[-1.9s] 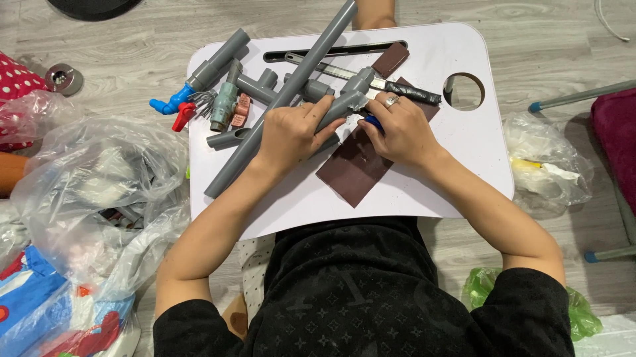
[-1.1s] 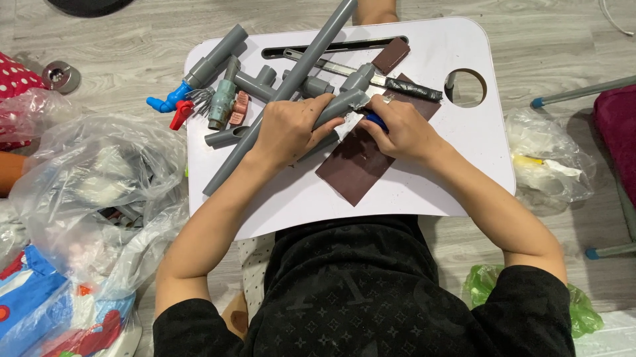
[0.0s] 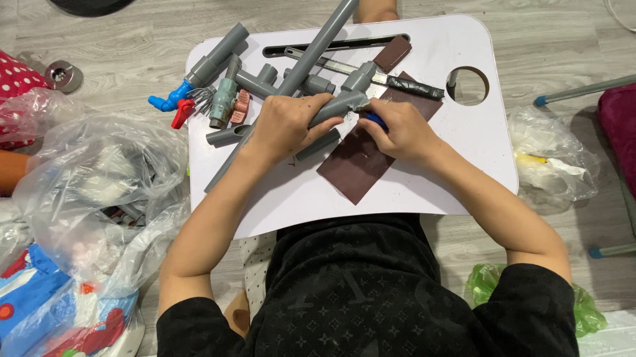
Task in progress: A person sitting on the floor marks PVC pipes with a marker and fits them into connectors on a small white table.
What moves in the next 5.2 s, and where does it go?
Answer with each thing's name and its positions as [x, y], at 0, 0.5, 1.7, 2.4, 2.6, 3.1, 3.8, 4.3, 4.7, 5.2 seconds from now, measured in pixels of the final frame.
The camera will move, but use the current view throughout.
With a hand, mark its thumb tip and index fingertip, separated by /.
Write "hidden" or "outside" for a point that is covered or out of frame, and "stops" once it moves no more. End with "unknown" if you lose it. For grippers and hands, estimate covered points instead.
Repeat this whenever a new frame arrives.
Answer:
short grey PVC pipe with notched end: [333, 109] [330, 110] [335, 110] [333, 111] [332, 113] [332, 123] [334, 117] [337, 109] [338, 106] [336, 112]
left hand: [341, 117]/[329, 99] [337, 117]/[321, 105] [341, 117]/[330, 101] [341, 119]/[332, 96] [340, 120]/[331, 96] [339, 142]/[337, 137] [338, 130]/[324, 139] [342, 113]/[335, 111] [335, 105]/[338, 122] [340, 124]/[335, 118]
right hand: [357, 121]/[365, 118] [353, 118]/[361, 106] [357, 121]/[367, 112] [354, 116]/[369, 123] [354, 117]/[372, 125] [357, 125]/[372, 115] [369, 116]/[376, 121] [368, 112]/[372, 109] [369, 111]/[368, 98] [366, 115]/[365, 104]

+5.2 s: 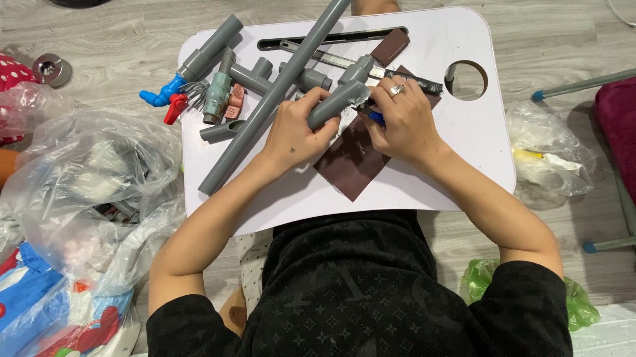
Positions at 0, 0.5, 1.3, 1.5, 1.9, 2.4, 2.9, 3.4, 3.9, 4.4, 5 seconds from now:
short grey PVC pipe with notched end: [335, 105] [338, 102] [351, 108] [350, 111] [343, 116] [348, 114] [334, 106] [336, 102] [344, 111] stops
left hand: [338, 118]/[334, 112] [339, 112]/[338, 98] [345, 117]/[350, 110] [344, 111]/[352, 117] [333, 106]/[351, 119] [360, 128]/[352, 110] [345, 115]/[321, 110] [331, 99]/[350, 94] [341, 112]/[351, 109] [343, 111]/[352, 114] [345, 112]/[356, 116]
right hand: [365, 109]/[365, 97] [369, 108]/[370, 95] [373, 105]/[372, 91] [374, 101]/[376, 87] [376, 101]/[377, 88] [366, 100]/[377, 90] [367, 108]/[372, 93] [371, 100]/[373, 87] [380, 99]/[376, 80] [373, 97]/[376, 83] [374, 100]/[376, 90]

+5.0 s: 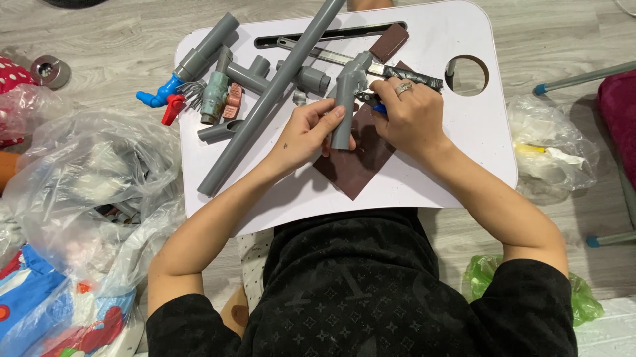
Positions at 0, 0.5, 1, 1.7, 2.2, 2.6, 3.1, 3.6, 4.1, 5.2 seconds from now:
short grey PVC pipe with notched end: [343, 112] [342, 112] [342, 109] [343, 110] [338, 106] [312, 102] [307, 95] [308, 89] [310, 92] [309, 84]
blue-handled cutting pliers: [379, 107] [378, 107] [377, 107] [379, 107] [381, 109] [374, 114] [359, 119] [358, 113] [356, 113] [366, 111]
left hand: [344, 109]/[356, 113] [343, 110]/[355, 113] [344, 109]/[355, 110] [344, 108]/[353, 114] [336, 101]/[352, 107] [331, 106]/[331, 100] [345, 109]/[329, 96] [345, 106]/[326, 93] [346, 110]/[328, 95] [332, 90]/[321, 77]
right hand: [373, 96]/[376, 87] [373, 92]/[375, 84] [376, 97]/[377, 90] [373, 95]/[376, 88] [381, 100]/[376, 93] [375, 102]/[370, 97] [368, 107]/[364, 101] [375, 97]/[367, 91] [368, 104]/[369, 95] [368, 113]/[369, 86]

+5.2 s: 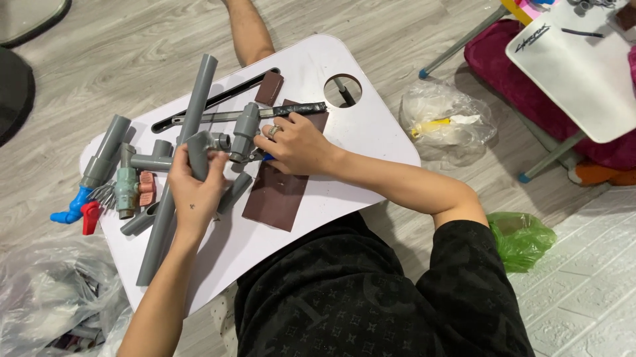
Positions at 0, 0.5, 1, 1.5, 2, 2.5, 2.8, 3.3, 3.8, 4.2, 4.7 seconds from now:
short grey PVC pipe with notched end: [199, 157] [210, 155] [221, 163] [227, 161] [228, 162] [233, 168] [238, 187] [237, 177] [207, 163] [216, 156] [215, 155]
blue-handled cutting pliers: [266, 157] [268, 155] [269, 151] [269, 152] [267, 156] [268, 163] [274, 174] [271, 171] [274, 151] stops
left hand: [221, 154]/[207, 148] [211, 153]/[208, 139] [234, 164]/[211, 147] [236, 164]/[219, 153] [234, 165]/[225, 157] [235, 177]/[227, 161] [254, 195]/[243, 207] [241, 186]/[239, 189] [219, 167]/[201, 155] [221, 158]/[207, 145] [224, 158]/[207, 144]
right hand: [272, 158]/[257, 138] [269, 158]/[258, 136] [261, 151]/[258, 134] [257, 155]/[253, 138] [251, 159]/[254, 145] [256, 165]/[263, 157] [257, 173]/[262, 162] [265, 160]/[264, 159] [270, 156]/[268, 145] [267, 153]/[258, 138] [261, 148]/[252, 133]

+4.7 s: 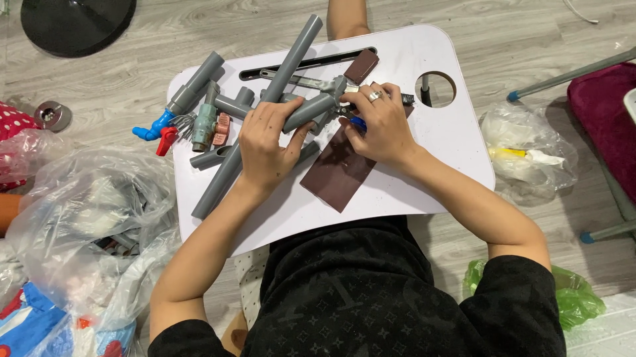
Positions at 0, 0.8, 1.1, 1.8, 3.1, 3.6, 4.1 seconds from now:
left hand: [314, 117]/[304, 99] [309, 115]/[303, 114] [283, 103]/[295, 131] [291, 100]/[304, 141] [280, 102]/[291, 128] [284, 104]/[298, 116] [288, 109]/[301, 109]
right hand: [343, 119]/[341, 100] [341, 119]/[339, 98] [343, 117]/[342, 96] [344, 124]/[340, 107] [344, 116]/[346, 106] [346, 120]/[344, 117] [344, 119]/[342, 121]

